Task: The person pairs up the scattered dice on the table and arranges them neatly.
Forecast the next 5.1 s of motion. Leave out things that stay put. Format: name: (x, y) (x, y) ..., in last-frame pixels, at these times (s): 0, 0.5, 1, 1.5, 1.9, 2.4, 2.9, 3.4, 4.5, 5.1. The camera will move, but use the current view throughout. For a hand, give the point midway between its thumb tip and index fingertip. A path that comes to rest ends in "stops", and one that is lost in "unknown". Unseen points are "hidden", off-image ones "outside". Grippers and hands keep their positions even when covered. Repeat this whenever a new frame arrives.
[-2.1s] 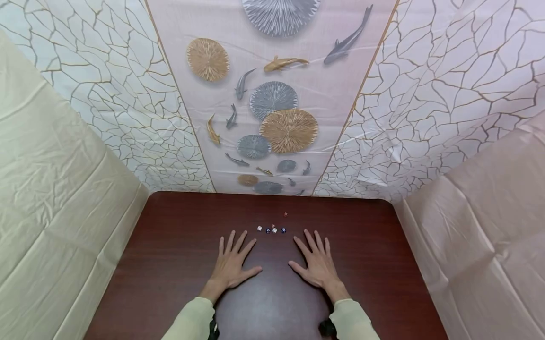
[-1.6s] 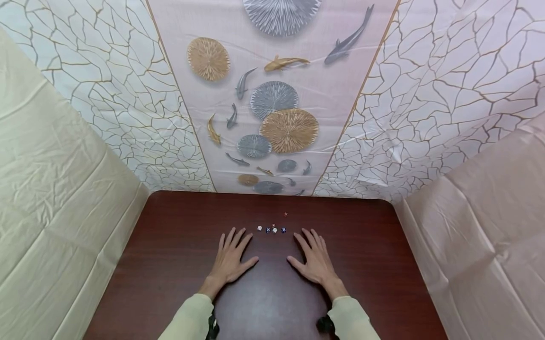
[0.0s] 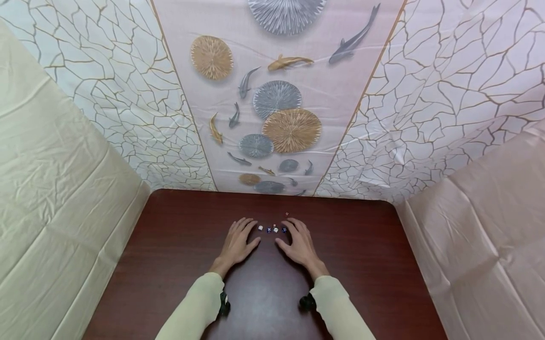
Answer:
white die: (276, 230) (276, 230) (276, 230) (275, 230) (276, 230) (275, 230) (278, 228) (283, 235) (278, 263) (278, 264)
right hand: (285, 229) (283, 229) (283, 230) (282, 230) (282, 230) (282, 230) (283, 229) (289, 236) (285, 262) (285, 264)

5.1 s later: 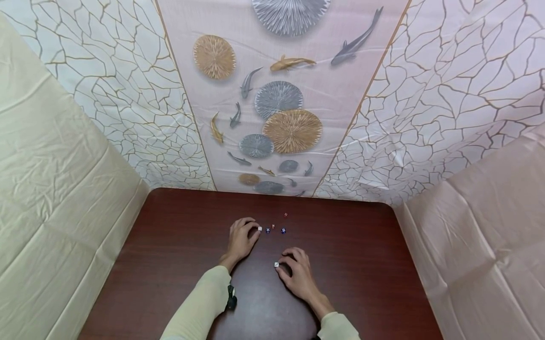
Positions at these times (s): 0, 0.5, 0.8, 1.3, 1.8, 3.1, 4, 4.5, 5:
white die: (260, 229) (260, 228) (259, 229) (256, 235) (260, 252) (272, 265) stops
left hand: (266, 228) (266, 228) (265, 229) (262, 235) (266, 251) (277, 264) stops

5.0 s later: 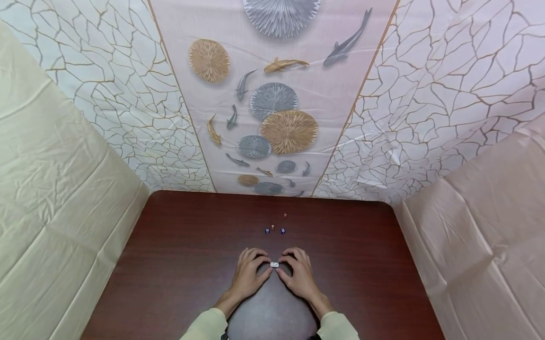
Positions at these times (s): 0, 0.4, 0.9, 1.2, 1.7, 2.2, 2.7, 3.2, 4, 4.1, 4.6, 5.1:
blue die: (283, 230) (283, 230) (283, 230) (283, 230) (283, 230) (283, 230) (283, 230) (283, 230) (286, 235) (286, 237) (283, 245) (280, 251)
right hand: (282, 265) (284, 261) (290, 243) (290, 235) (289, 231) (288, 231) (288, 231) (289, 231) (292, 235) (291, 237) (288, 245) (285, 251)

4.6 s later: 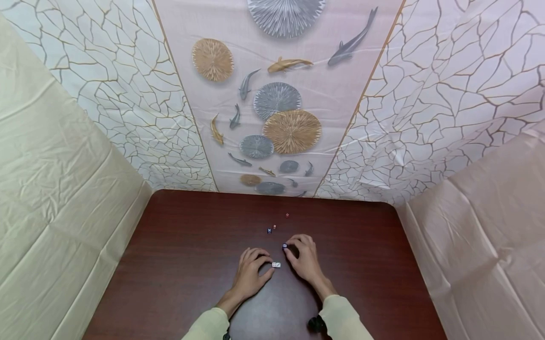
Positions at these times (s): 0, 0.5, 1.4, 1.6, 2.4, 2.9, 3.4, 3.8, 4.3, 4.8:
left hand: (280, 264) (279, 264) (280, 264) (280, 264) (279, 263) (278, 263) (272, 256) (269, 244) (269, 234) (272, 232)

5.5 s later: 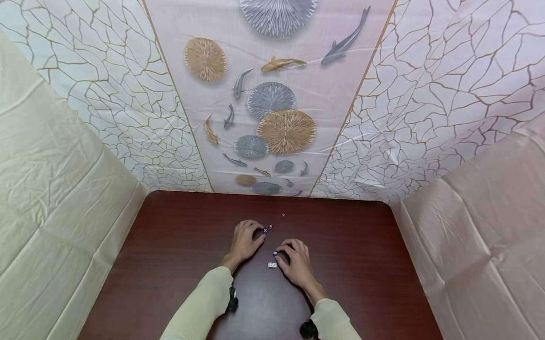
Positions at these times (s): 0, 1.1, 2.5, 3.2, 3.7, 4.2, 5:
blue die: (265, 230) (265, 230) (265, 241) (267, 252) (271, 253) stops
left hand: (270, 231) (271, 231) (271, 241) (273, 251) (276, 253) stops

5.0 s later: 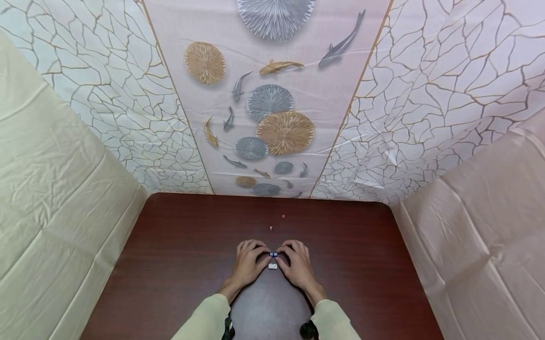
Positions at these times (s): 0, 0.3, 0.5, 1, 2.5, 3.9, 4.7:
tiny red die: (284, 216) (284, 216) (284, 216) (284, 216) (283, 217) (284, 219) (279, 236)
right hand: (281, 254) (281, 254) (282, 253) (287, 246) (289, 216) (289, 219) (283, 234)

